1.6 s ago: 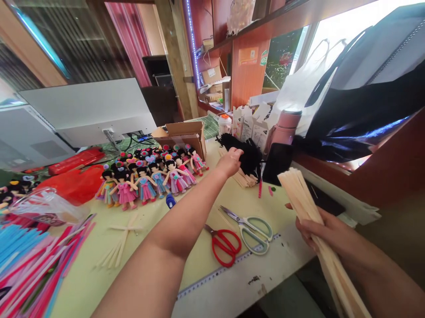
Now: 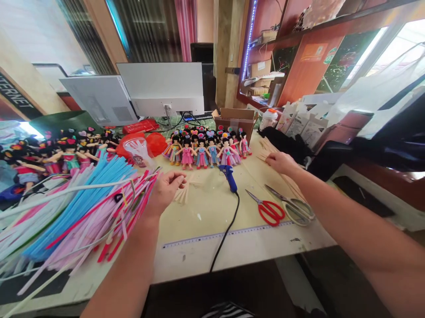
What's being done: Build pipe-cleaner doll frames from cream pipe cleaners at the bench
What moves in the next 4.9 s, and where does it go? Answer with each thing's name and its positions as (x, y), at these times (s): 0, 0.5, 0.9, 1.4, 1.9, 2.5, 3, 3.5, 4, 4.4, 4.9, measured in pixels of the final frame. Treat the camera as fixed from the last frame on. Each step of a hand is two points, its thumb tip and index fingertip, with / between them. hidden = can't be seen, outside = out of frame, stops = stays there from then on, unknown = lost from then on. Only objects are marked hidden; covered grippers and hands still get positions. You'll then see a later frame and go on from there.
cream pipe-cleaner doll frame: (184, 190) (184, 190) (188, 187) (193, 189) (201, 206) (194, 212) (212, 195) (195, 177) stops
left hand: (184, 177)/(185, 178) (173, 186)/(175, 189) (188, 189)/(185, 189) (192, 189)/(186, 191) (145, 208)/(138, 195) (132, 236)/(136, 227) (219, 195)/(218, 196) (198, 174)/(201, 173) stops
right hand: (267, 161)/(267, 163) (264, 183)/(263, 185) (255, 191)/(255, 194) (207, 194)/(210, 187) (198, 205)/(205, 205) (194, 212)/(197, 211) (224, 197)/(223, 193) (324, 163)/(342, 164) (308, 159)/(336, 164) (311, 159)/(340, 164) (325, 159)/(350, 161)

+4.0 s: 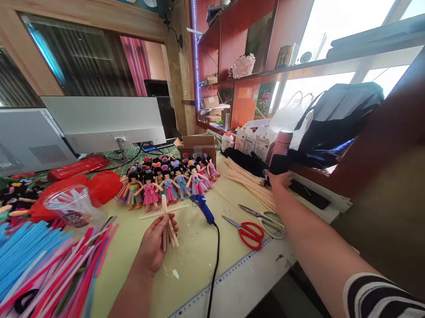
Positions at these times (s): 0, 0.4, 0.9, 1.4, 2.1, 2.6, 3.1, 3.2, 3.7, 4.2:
right hand: (267, 172)/(286, 173) (269, 172)/(289, 172) (278, 170)/(293, 169) (253, 169)/(255, 167) (281, 175)/(296, 170) (290, 165)/(294, 168) (287, 170)/(288, 175) (287, 170)/(288, 176) (284, 178)/(288, 180) (284, 178)/(288, 179)

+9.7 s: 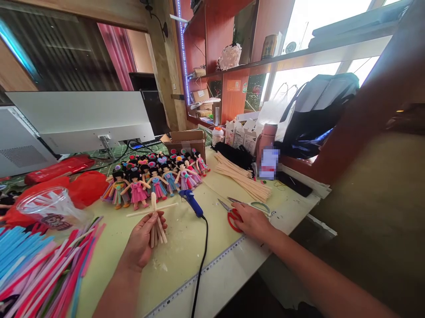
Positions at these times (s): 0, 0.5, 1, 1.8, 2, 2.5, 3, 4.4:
cream pipe-cleaner doll frame: (155, 216) (157, 217) (152, 214) (155, 215) (158, 216) (160, 216) (157, 218) (142, 219)
left hand: (159, 215)/(162, 213) (155, 214)/(163, 212) (156, 212)/(157, 212) (158, 214)/(158, 214) (162, 215)/(160, 214) (162, 214)/(163, 215) (163, 214)/(161, 215) (142, 214)/(145, 214)
right hand: (238, 220)/(232, 210) (225, 208)/(222, 205) (169, 203)/(169, 201) (162, 209)/(161, 207) (160, 212)/(158, 211) (160, 212)/(160, 214) (162, 209)/(158, 212) (194, 212)/(198, 210)

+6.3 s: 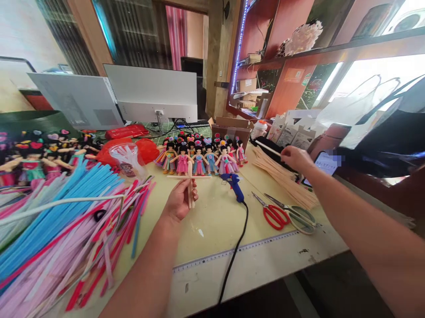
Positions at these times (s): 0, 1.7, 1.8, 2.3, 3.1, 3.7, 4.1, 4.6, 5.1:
blue hot glue gun: (235, 185) (235, 185) (235, 185) (234, 182) (224, 180) (221, 183) stops
left hand: (191, 180)/(192, 180) (188, 178)/(185, 181) (187, 179)/(185, 181) (189, 179)/(186, 180) (195, 185)/(191, 186) (200, 181)/(197, 185) stops

